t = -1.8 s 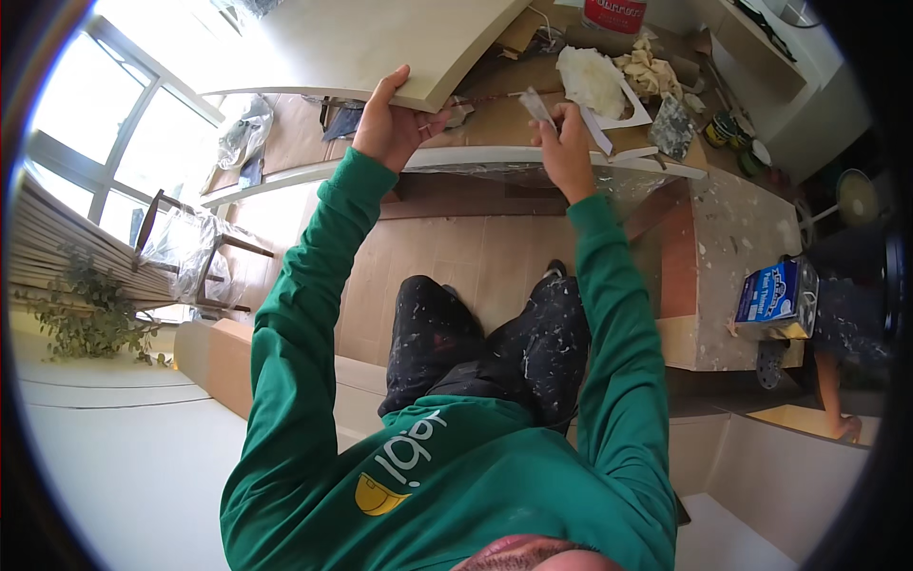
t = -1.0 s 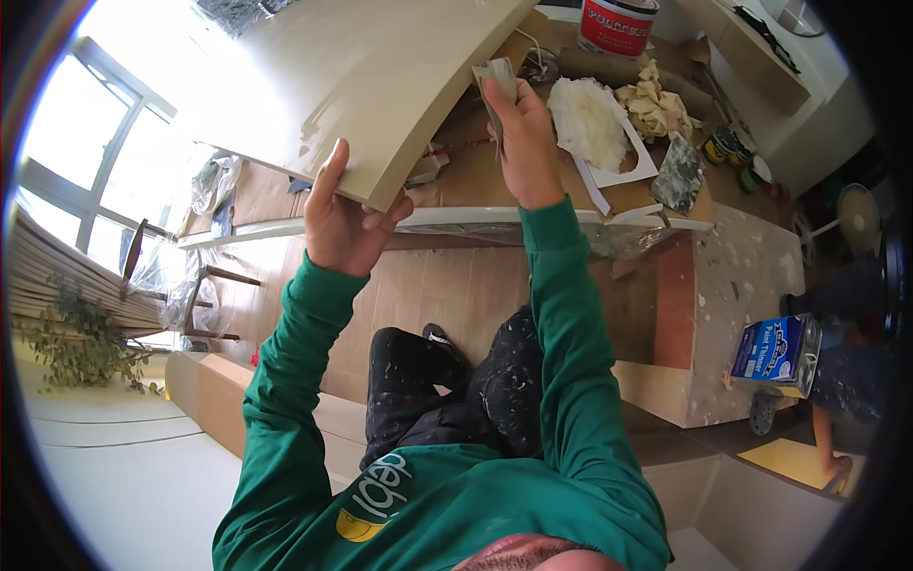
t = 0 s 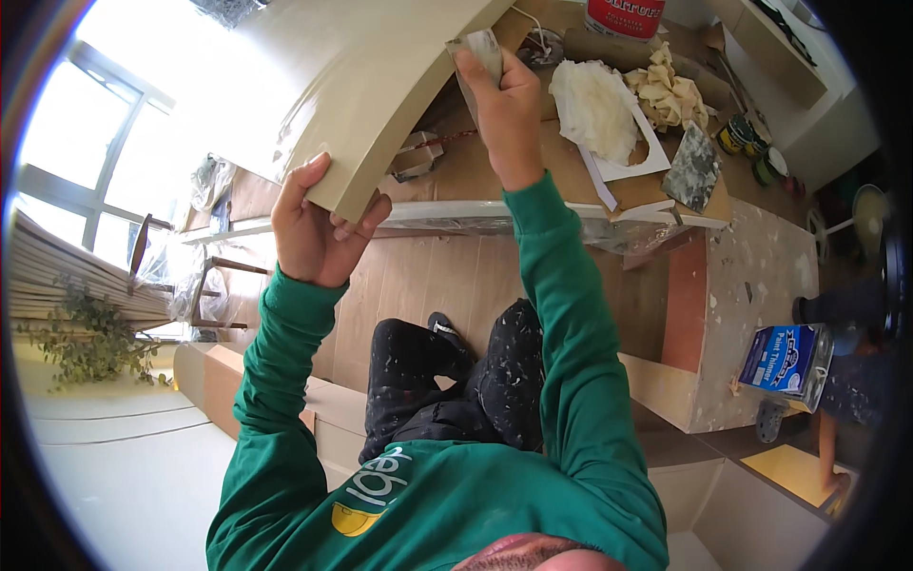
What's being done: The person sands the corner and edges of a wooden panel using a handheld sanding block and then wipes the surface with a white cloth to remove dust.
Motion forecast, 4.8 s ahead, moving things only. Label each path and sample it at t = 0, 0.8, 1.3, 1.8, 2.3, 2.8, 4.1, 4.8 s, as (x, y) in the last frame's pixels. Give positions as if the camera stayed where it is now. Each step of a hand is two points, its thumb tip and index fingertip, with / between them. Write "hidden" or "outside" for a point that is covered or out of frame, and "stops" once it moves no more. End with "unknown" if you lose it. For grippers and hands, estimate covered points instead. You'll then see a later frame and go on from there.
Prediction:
beige wooden panel: (302, 60) (312, 65) (305, 69) (310, 66) (320, 67) (306, 73) (310, 81) (290, 87)
small light gray sandpaper strip: (478, 64) (489, 154) (501, 193) stops
dark mottled sanding pad: (693, 167) (693, 167) (691, 167) (607, 99) (508, 52) (496, 61) (474, 78) (462, 88)
left hand: (319, 157)/(354, 159) (314, 160)/(349, 159) (316, 159)/(344, 169) (310, 167)/(343, 169) (301, 176)/(340, 166) (297, 181)/(336, 170) (302, 176)/(339, 167) (306, 169)/(349, 164)
right hand: (454, 61)/(452, 71) (491, 156)/(513, 137) (690, 164)/(727, 158) (642, 99)/(647, 57) (479, 36)/outside (468, 55)/(508, 12) (457, 70)/(497, 22) (448, 75)/(489, 23)

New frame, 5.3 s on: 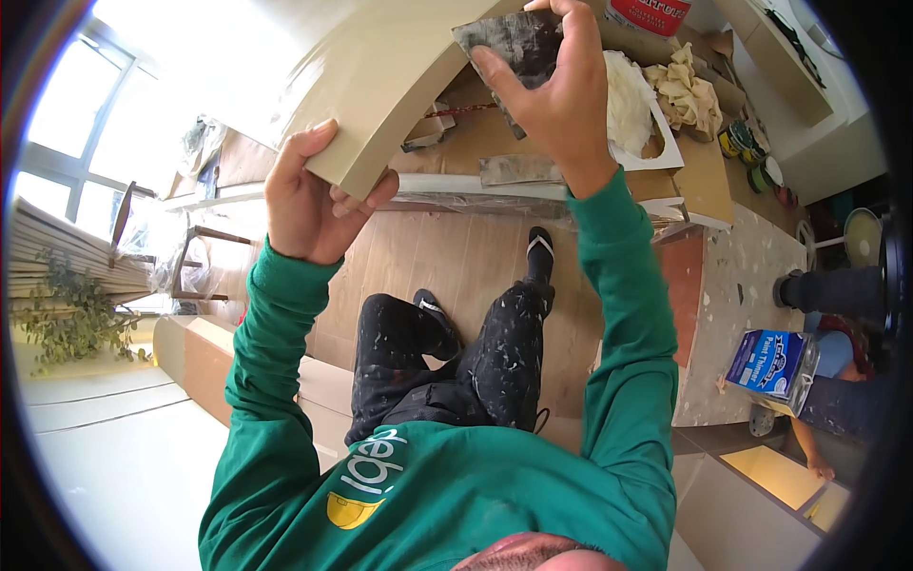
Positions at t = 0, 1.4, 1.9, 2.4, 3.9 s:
beige wooden panel: (307, 36) (308, 54) (305, 50) (305, 49) (309, 22)
dark mottled sanding pad: (511, 60) (458, 127) (463, 123) (482, 99) (522, 72)
left hand: (323, 123)/(368, 128) (338, 113)/(371, 128) (340, 111)/(369, 129) (345, 103)/(380, 119) (315, 88)/(362, 67)
right hand: (469, 81)/(520, 26) (429, 133)/(476, 71) (437, 119)/(487, 59) (443, 117)/(496, 57) (486, 36)/(536, 11)

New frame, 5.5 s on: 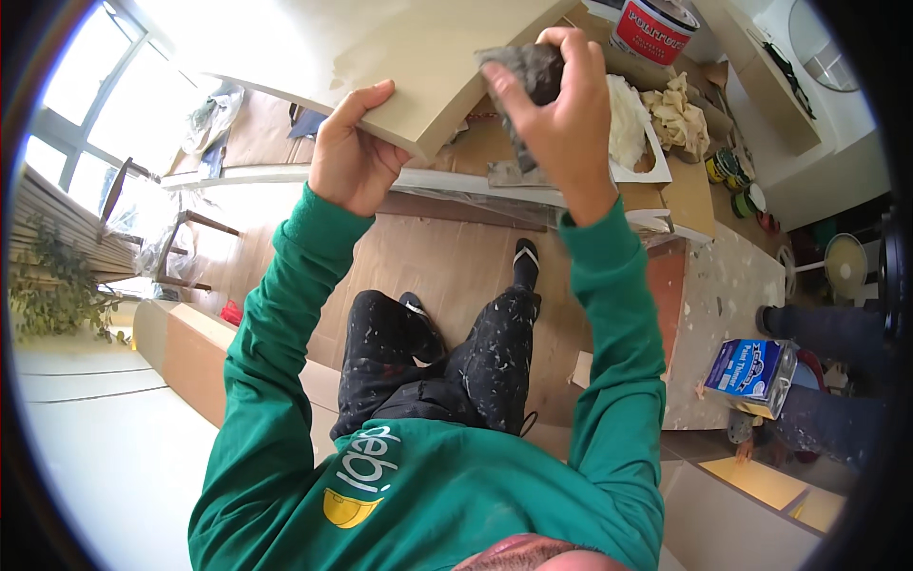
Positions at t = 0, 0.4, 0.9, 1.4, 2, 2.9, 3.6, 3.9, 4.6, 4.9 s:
beige wooden panel: (364, 26) (356, 29) (356, 30) (367, 32) (367, 33) (368, 34) (367, 29) (367, 33) (365, 48) (368, 47)
dark mottled sanding pad: (525, 94) (517, 93) (520, 91) (513, 103) (499, 110) (504, 117) (472, 192) (455, 203) (456, 188) (459, 183)
right hand: (481, 79)/(533, 46) (487, 71)/(535, 37) (482, 83)/(530, 49) (478, 90)/(529, 53) (459, 107)/(510, 62) (465, 114)/(515, 75) (481, 215)/(460, 147) (466, 206)/(448, 155) (470, 210)/(447, 147) (477, 215)/(458, 152)

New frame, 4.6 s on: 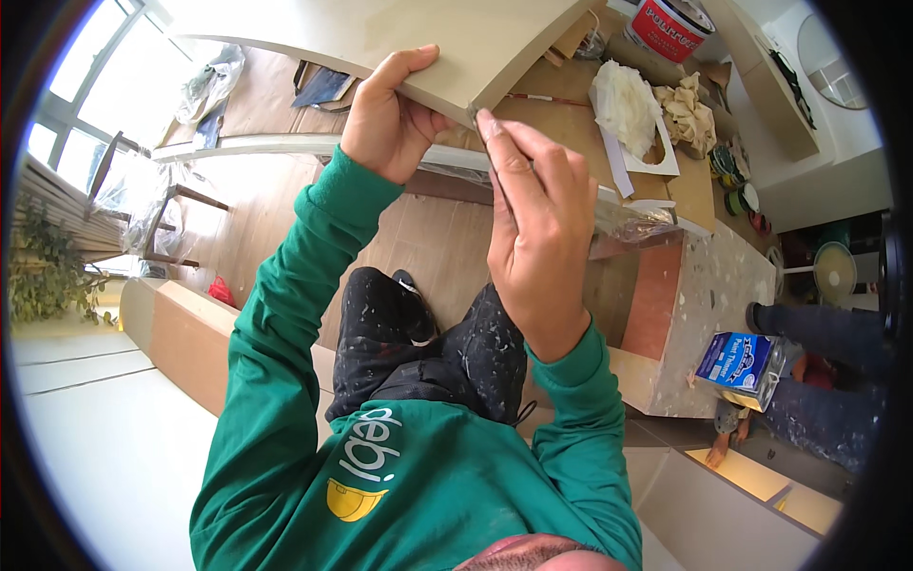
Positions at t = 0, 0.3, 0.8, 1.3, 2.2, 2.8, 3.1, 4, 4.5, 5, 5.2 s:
beige wooden panel: (399, 14) (403, 14) (404, 16) (405, 18) outside (404, 4) stops
dark mottled sanding pad: (492, 164) (497, 158) (495, 166) (501, 146) (602, 101) (572, 101) (580, 101) (565, 119) (552, 113) (563, 120) (551, 131)
right hand: (503, 188)/(488, 122) (511, 194)/(501, 128) (501, 187)/(491, 122) (511, 168)/(501, 106) (567, 69)/(571, 58) (508, 83)/(555, 62) (507, 86)/(556, 67) (497, 101)/(547, 78) (496, 101)/(547, 80) (505, 98)/(553, 81) (490, 113)/(541, 90)

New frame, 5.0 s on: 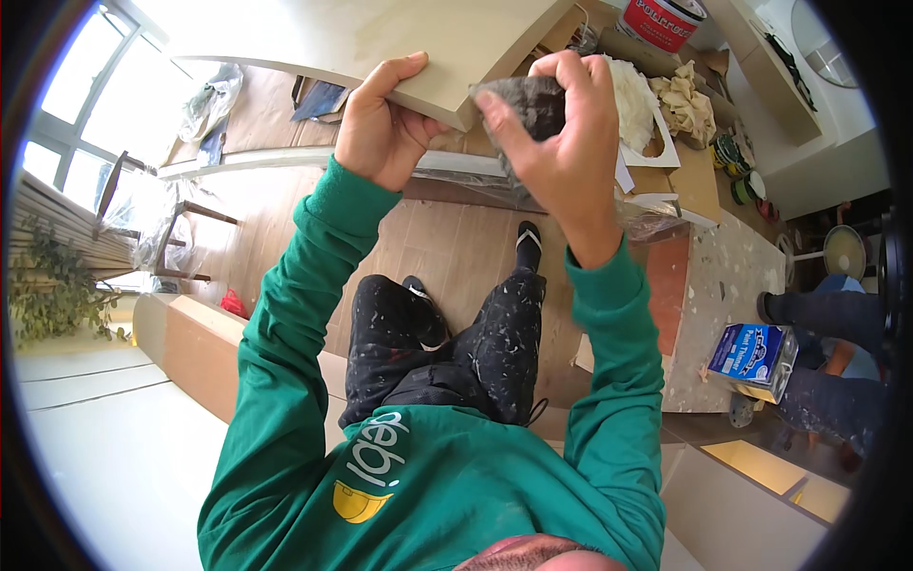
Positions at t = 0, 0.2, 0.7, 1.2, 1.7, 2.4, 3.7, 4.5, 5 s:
beige wooden panel: (385, 17) (386, 16) (384, 16) (386, 11) outside outside outside outside outside
dark mottled sanding pad: (522, 118) (513, 131) (512, 131) (518, 113) (604, 151) (574, 139) stops
white cloth: (633, 104) (633, 104) (633, 104) (633, 104) (633, 104) (646, 78) (646, 21) (511, 210) (242, 240)
left hand: (409, 54)/(439, 58) (407, 55)/(437, 59) (407, 56)/(437, 59) (408, 57)/(439, 60) (411, 56)/(443, 59) (415, 57)/(447, 61) (396, 67)/(435, 62) (385, 70)/(415, 69) (402, 69)/(430, 72)
right hand: (490, 99)/(537, 78) (476, 116)/(526, 88) (475, 122)/(524, 95) (476, 107)/(526, 80) (585, 110)/(608, 104) (628, 75)/(640, 82) (595, 53)/(594, 31) (468, 162)/(465, 126) (490, 158)/(475, 120)

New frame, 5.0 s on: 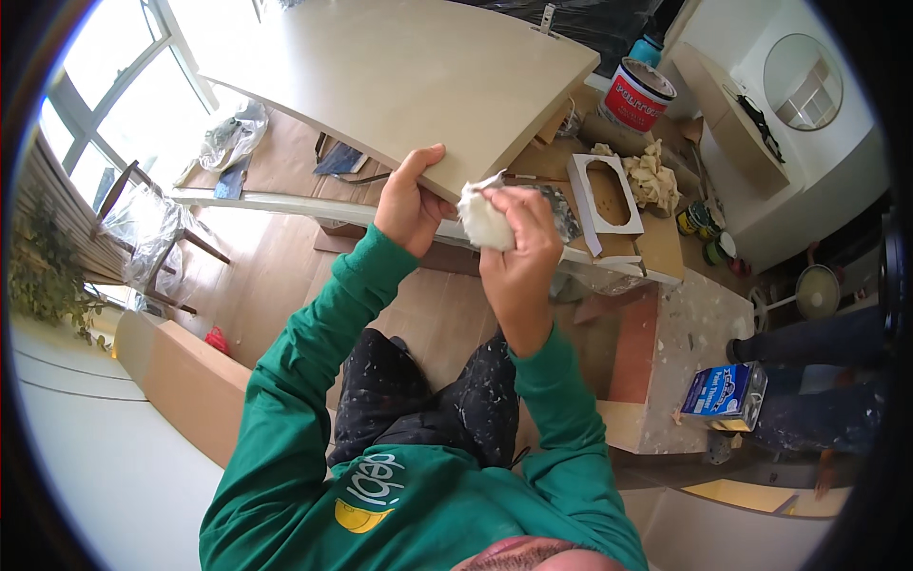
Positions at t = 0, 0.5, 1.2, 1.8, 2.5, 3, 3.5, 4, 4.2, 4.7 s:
beige wooden panel: (407, 69) (397, 69) (401, 71) (408, 75) (403, 70) (389, 79) (385, 83) (389, 84) (389, 86) (405, 79)
white cloth: (484, 216) (461, 203) (453, 231) (520, 282) (447, 243) (393, 250) (383, 262) (388, 268) (410, 260) (505, 235)
right hand: (494, 223)/(486, 194) (498, 204)/(494, 172) (495, 221)/(487, 191) (544, 247)/(548, 245) (490, 213)/(496, 192) (492, 207)/(494, 190) (490, 209)/(496, 193) (482, 215)/(485, 198) (483, 214)/(487, 202) (535, 188)/(537, 177)

